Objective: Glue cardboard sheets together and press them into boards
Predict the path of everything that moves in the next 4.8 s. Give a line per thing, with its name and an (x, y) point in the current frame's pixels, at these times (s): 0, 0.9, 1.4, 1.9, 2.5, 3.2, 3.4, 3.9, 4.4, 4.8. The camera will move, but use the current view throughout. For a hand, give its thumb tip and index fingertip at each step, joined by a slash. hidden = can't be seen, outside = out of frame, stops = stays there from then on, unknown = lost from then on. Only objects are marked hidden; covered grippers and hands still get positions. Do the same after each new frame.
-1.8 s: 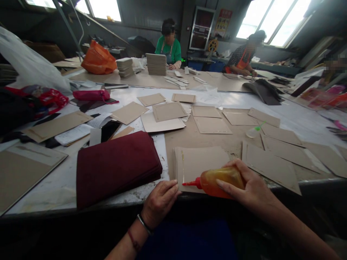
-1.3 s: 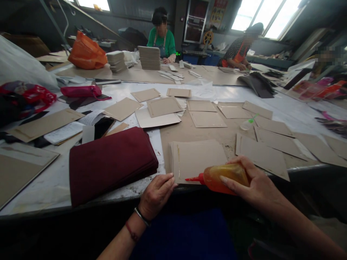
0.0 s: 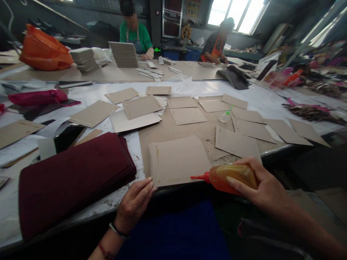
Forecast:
glue bottle with red nozzle: (229, 178) (239, 158) (230, 142) (243, 160) (251, 180) (200, 183) (191, 182) (232, 177) (206, 184) (221, 185)
right hand: (229, 178)/(234, 169) (239, 155)/(246, 152) (231, 141)/(238, 137) (243, 159)/(249, 154) (252, 178)/(256, 171) (200, 182)/(207, 173) (196, 178)/(200, 171) (240, 171)/(230, 170) (208, 184)/(213, 173) (221, 184)/(228, 176)

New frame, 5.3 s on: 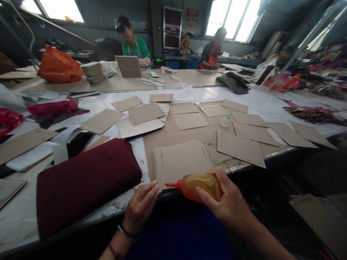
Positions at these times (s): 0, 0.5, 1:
glue bottle with red nozzle: (200, 188) (212, 190) (224, 189)
right hand: (200, 188)/(206, 179) (210, 188)/(217, 180) (223, 188)/(230, 181)

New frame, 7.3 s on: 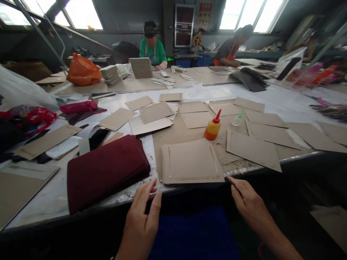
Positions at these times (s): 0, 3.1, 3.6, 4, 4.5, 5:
brown cardboard sheet: (191, 162) (91, 108) (90, 111) stops
left hand: (159, 196)/(157, 181) (79, 117)/(80, 120) unknown

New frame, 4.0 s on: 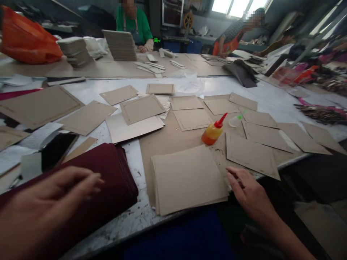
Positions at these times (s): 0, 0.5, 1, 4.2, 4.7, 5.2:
glue bottle with red nozzle: (213, 133) (213, 133) (213, 133) (232, 220) (262, 174) (239, 178)
right hand: (229, 176)/(224, 169) (214, 169)/(213, 177) (214, 172)/(218, 172) unknown

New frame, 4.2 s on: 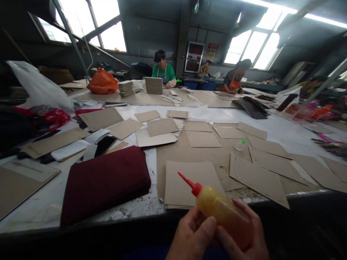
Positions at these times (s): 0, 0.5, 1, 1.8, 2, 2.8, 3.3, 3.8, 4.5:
glue bottle with red nozzle: (222, 212) (250, 182) (236, 189) (195, 166) (193, 164) (191, 161) (191, 160) (191, 160) (193, 167)
left hand: (210, 220)/(213, 209) (167, 209)/(167, 191) (166, 208)/(169, 194) (165, 206)/(167, 195) stops

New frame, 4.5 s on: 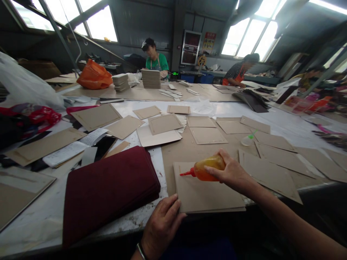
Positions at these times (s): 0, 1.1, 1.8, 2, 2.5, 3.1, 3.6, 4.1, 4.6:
glue bottle with red nozzle: (208, 168) (224, 202) (250, 208) (235, 208) (256, 211) (296, 217) (293, 206) (263, 174) (265, 175)
right hand: (205, 166)/(214, 162) (221, 201)/(228, 191) (244, 205)/(252, 197) (232, 206)/(239, 196) (253, 208)/(261, 201) (293, 213)/(300, 207) (288, 201)/(299, 199) (261, 172)/(270, 169) (262, 173)/(272, 170)

